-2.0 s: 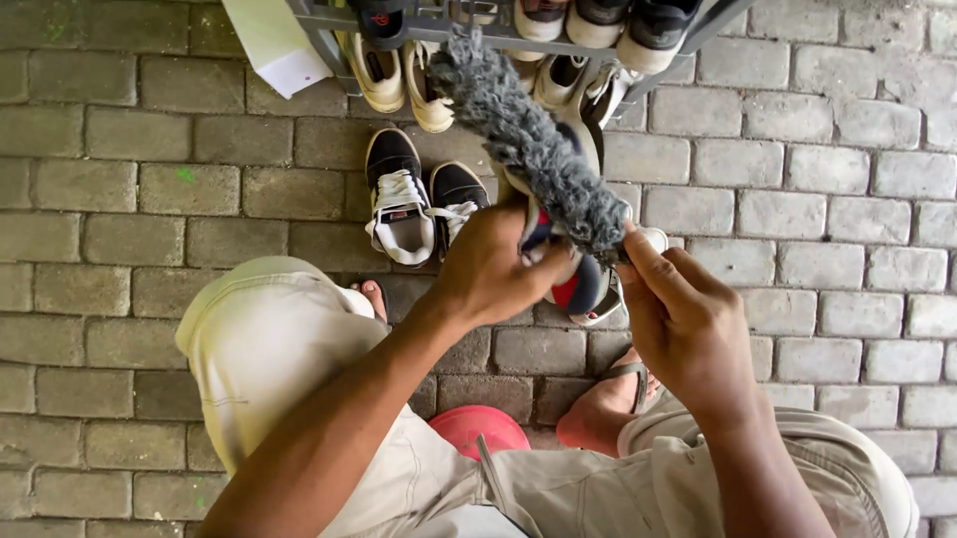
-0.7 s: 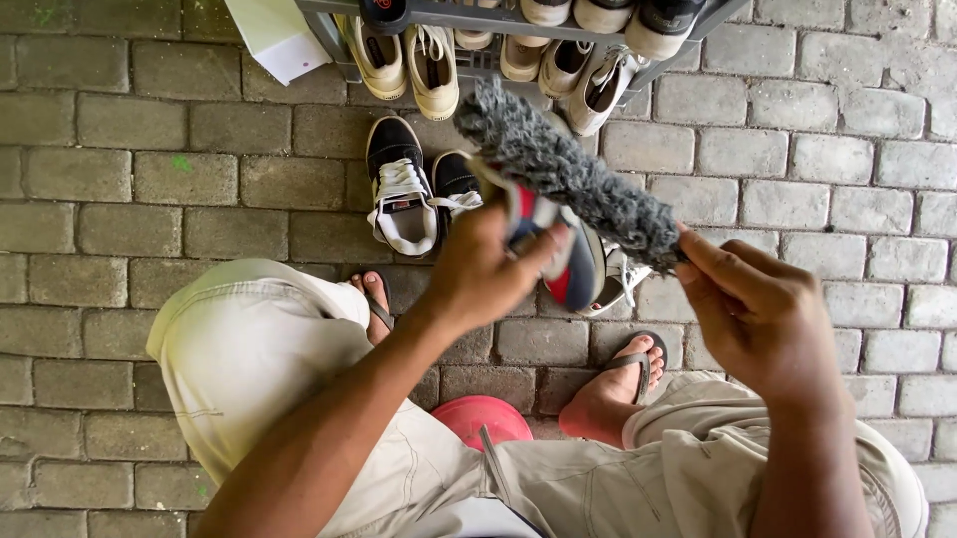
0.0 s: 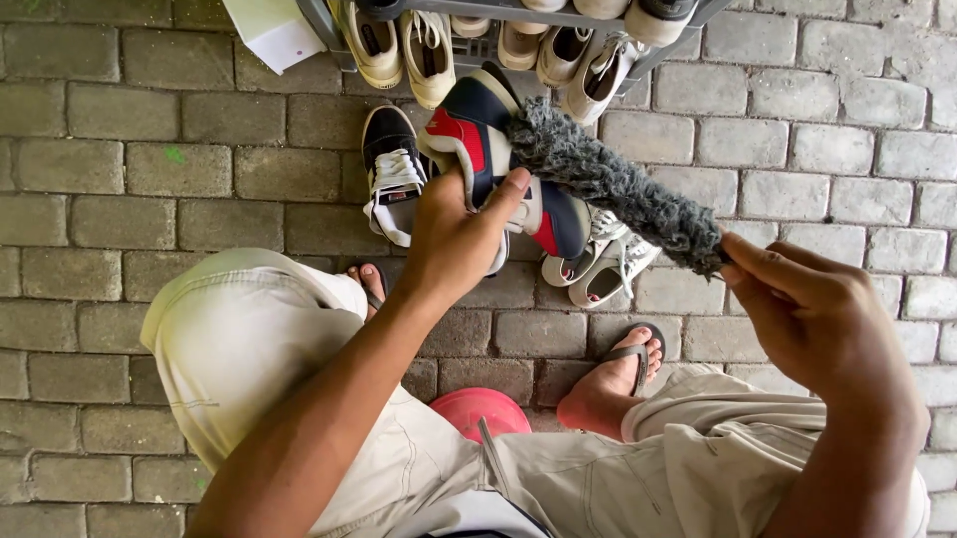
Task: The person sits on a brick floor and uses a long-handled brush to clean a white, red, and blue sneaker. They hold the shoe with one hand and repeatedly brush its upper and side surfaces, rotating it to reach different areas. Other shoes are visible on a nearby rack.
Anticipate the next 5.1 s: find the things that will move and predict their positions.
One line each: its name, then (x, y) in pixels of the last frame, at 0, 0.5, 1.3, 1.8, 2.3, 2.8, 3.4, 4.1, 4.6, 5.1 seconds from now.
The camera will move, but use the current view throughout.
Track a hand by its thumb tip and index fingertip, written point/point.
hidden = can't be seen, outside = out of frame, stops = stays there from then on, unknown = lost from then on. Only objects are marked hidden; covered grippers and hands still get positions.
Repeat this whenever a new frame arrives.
white, red and blue sneaker: (501, 164) (589, 253) (571, 239) (554, 252) (541, 210) (555, 228) (579, 212) (571, 206) (568, 207) (583, 209)
gray fluffy duster brush: (618, 185) (594, 139) (558, 176) (575, 166) (540, 203) (561, 153) (617, 113) (520, 154) (613, 103) (662, 88)
left hand: (520, 177)/(521, 181) (598, 296)/(561, 290) (578, 275)/(561, 251) (572, 249)/(567, 222) (520, 251)/(525, 237) (587, 221)/(559, 216) (592, 215)/(554, 247) (526, 212)/(515, 246) (530, 210)/(507, 250) (533, 222)/(510, 254)
right hand: (730, 280)/(715, 239) (672, 258)/(675, 215) (667, 274)/(658, 247) (671, 268)/(660, 262) (662, 281)/(639, 254) (656, 265)/(646, 237) (683, 230)/(677, 201) (632, 257)/(624, 237) (681, 208)/(679, 180) (714, 193)/(708, 178)

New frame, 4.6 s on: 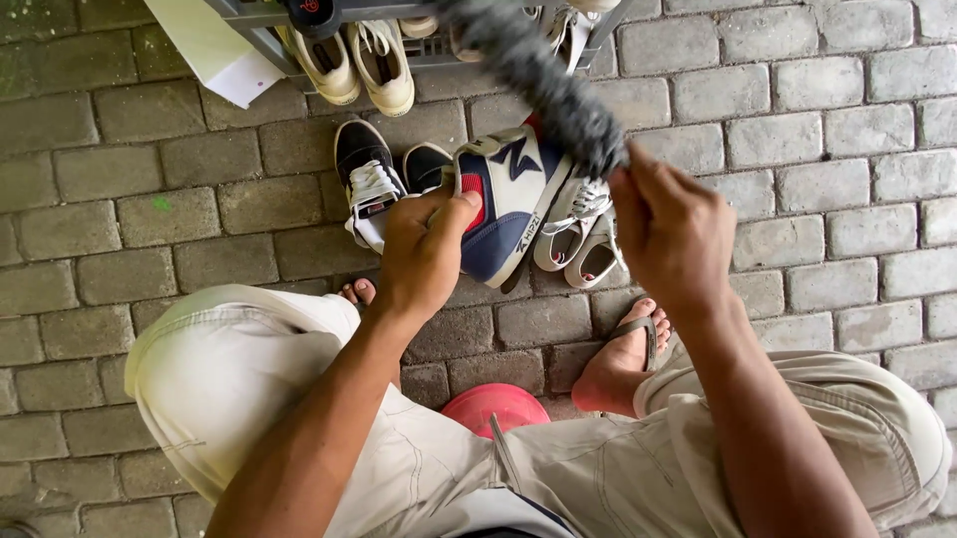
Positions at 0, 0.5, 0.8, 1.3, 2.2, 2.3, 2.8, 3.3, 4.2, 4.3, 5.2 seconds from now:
white, red and blue sneaker: (511, 191) (529, 190) (514, 200) (547, 187) (594, 211) (598, 218) (574, 172) (562, 165) (499, 185) (478, 181) (478, 166)
gray fluffy duster brush: (535, 78) (588, 53) (534, 101) (604, 74) (676, 56) (666, 65) (713, 59) (702, 41) (542, 55) (468, 123) (520, 122)
left hand: (475, 201)/(458, 245) (482, 212)/(464, 248) (505, 211)/(498, 235) (537, 241)/(503, 264) (565, 278)/(548, 278) (571, 285)/(559, 277) (530, 217)/(533, 221) (517, 209)/(519, 219) (490, 196)/(499, 206) (489, 193)/(494, 194) (507, 194)/(508, 181)
right hand: (623, 173)/(619, 145) (659, 151)/(654, 136) (645, 190)/(638, 166) (666, 162)/(671, 145) (684, 130)/(690, 200) (658, 155)/(688, 211) (668, 156)/(675, 185) (665, 155)/(662, 185) (593, 191)/(585, 210) (571, 219)/(567, 201) (599, 204)/(599, 197)

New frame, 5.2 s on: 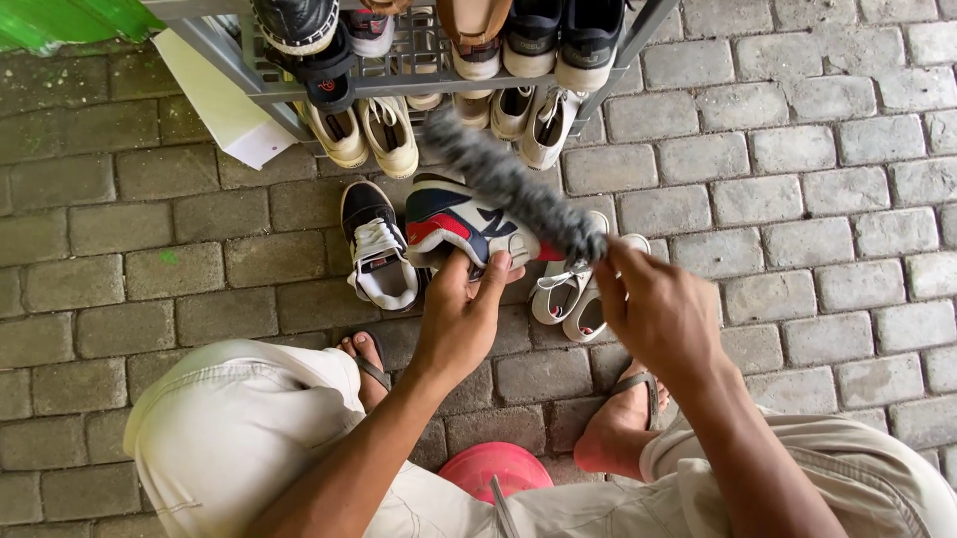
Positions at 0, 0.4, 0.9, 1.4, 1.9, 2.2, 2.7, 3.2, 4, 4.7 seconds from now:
white, red and blue sneaker: (478, 227) (485, 230) (502, 235) (505, 226) (498, 225) (493, 221) (505, 225) (501, 217) (472, 223) (471, 218)
gray fluffy duster brush: (517, 187) (533, 181) (517, 188) (483, 223) (545, 155) (530, 168) (534, 133) (460, 252) (501, 186) (498, 196)
left hand: (506, 253)/(506, 240) (511, 261)/(512, 253) (520, 266)/(519, 251) (516, 263)/(518, 244) (506, 256)/(505, 240) (507, 257)/(506, 240) (520, 256)/(516, 255) (515, 285)/(512, 282) (499, 251)/(502, 229) (493, 248)/(497, 226)
right hand: (593, 262)/(593, 255) (607, 254)/(600, 236) (614, 265)/(604, 245) (598, 282)/(584, 276) (634, 232)/(626, 216) (627, 241)/(619, 233) (626, 228)/(618, 214) (579, 284)/(565, 262) (606, 247)/(614, 256) (607, 255)/(617, 275)

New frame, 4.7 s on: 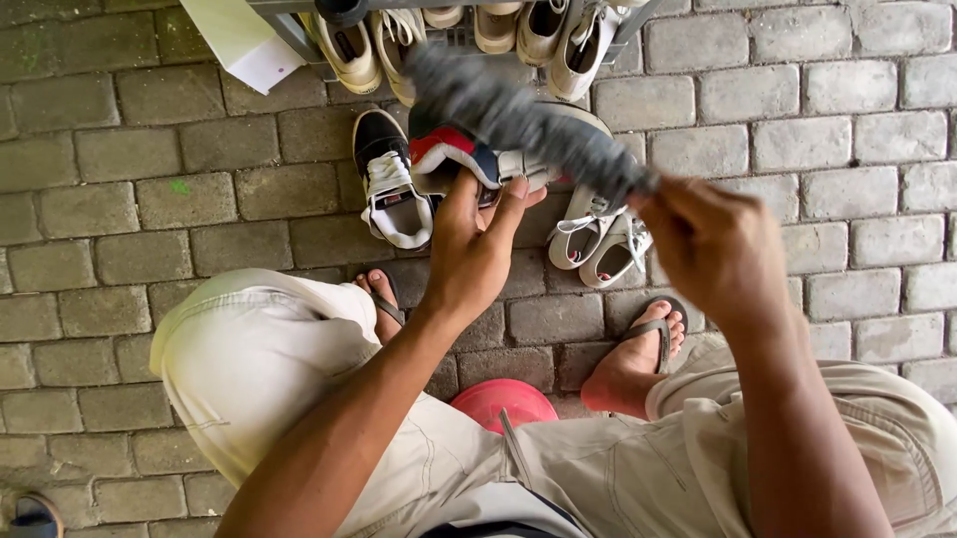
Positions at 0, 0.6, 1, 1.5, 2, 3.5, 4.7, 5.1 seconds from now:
white, red and blue sneaker: (496, 149) (501, 137) (507, 139) (478, 128) (561, 210) (489, 160) (512, 162) (521, 160)
gray fluffy duster brush: (526, 126) (555, 98) (525, 149) (574, 102) (495, 107) (583, 88) (576, 116) (611, 88)
left hand: (521, 183)/(524, 159) (528, 189)/(530, 165) (525, 180)/(521, 167) (486, 162)/(498, 173) (582, 235)/(570, 214) (481, 156)/(472, 195) (525, 182)/(532, 179) (538, 188)/(547, 188)
right hand: (643, 195)/(651, 218) (667, 188)/(668, 168) (641, 219)/(663, 239) (692, 181)/(689, 196) (619, 210)/(618, 181) (676, 185)/(679, 176) (680, 184)/(676, 170) (687, 180)/(696, 156)

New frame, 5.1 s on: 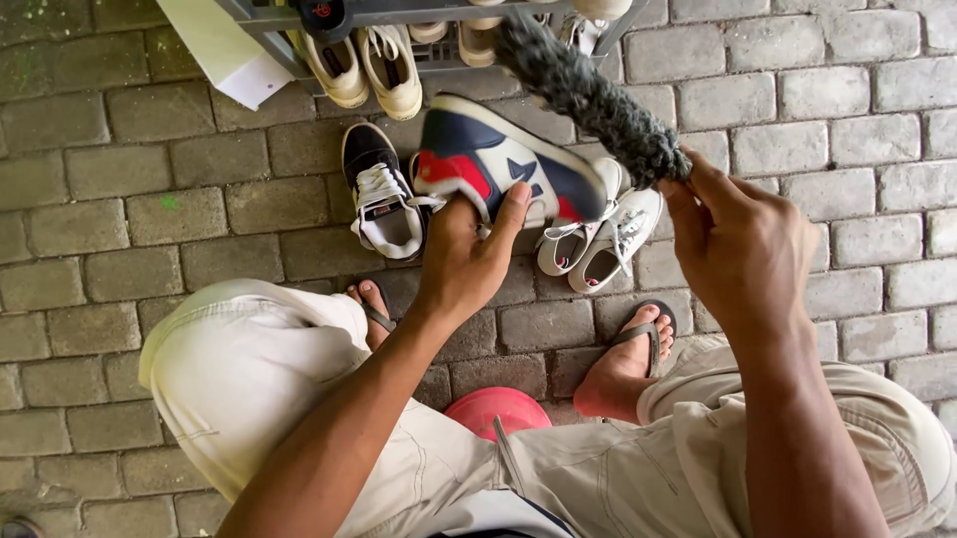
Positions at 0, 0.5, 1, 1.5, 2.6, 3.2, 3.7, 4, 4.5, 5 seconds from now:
white, red and blue sneaker: (505, 167) (528, 212) (537, 203) (565, 220) (542, 229) (532, 194) (542, 169) (557, 165) (578, 182) (595, 195)
gray fluffy duster brush: (591, 99) (540, 122) (595, 94) (549, 127) (501, 177) (527, 120) (608, 75) (620, 70) (546, 110) (644, 75)
left hand: (521, 194)/(532, 195) (548, 223)/(536, 196) (548, 241)/(541, 217) (536, 260)/(560, 236) (530, 265)/(526, 236) (556, 245)/(522, 228) (561, 232)/(526, 235) (568, 252)/(521, 254) (565, 272)/(538, 273) (582, 294)/(547, 292)
right hand: (666, 186)/(675, 162) (658, 214)/(665, 234) (670, 171)/(695, 212) (660, 219)/(686, 255) (620, 244)/(676, 267) (627, 197)/(652, 238) (672, 170)/(691, 216) (686, 164)/(707, 205) (662, 198)/(673, 221) (661, 177)/(670, 230)

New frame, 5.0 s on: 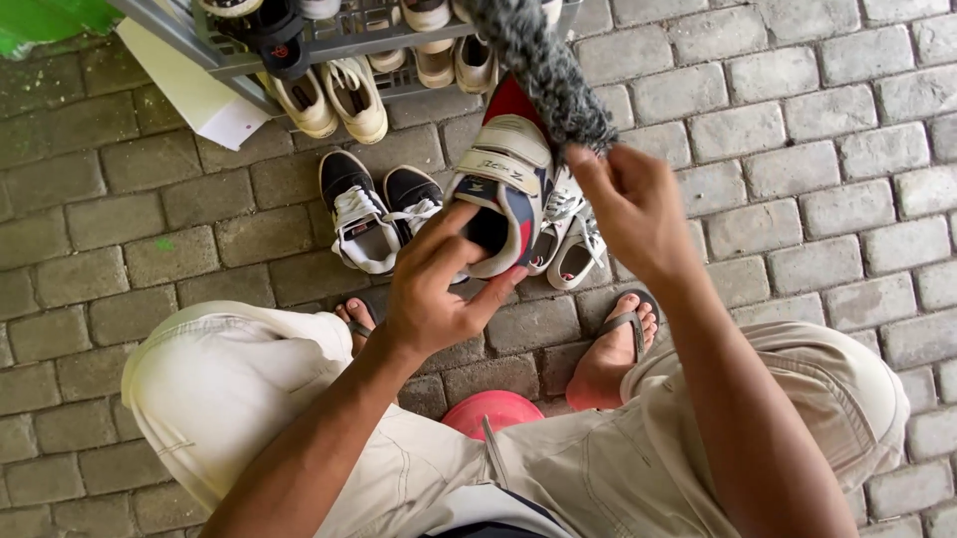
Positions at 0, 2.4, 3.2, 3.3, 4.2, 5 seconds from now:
white, red and blue sneaker: (508, 176) (488, 225) (556, 130) (539, 129) (417, 151) (457, 172)
gray fluffy duster brush: (541, 67) (428, 131) (705, 55) (664, 46) (504, 89) (508, 89)
right hand: (573, 156)/(593, 204) (457, 207)/(500, 183) (523, 169)/(554, 129) (518, 178)/(541, 139) (585, 162)/(601, 177) (596, 181)/(628, 214)

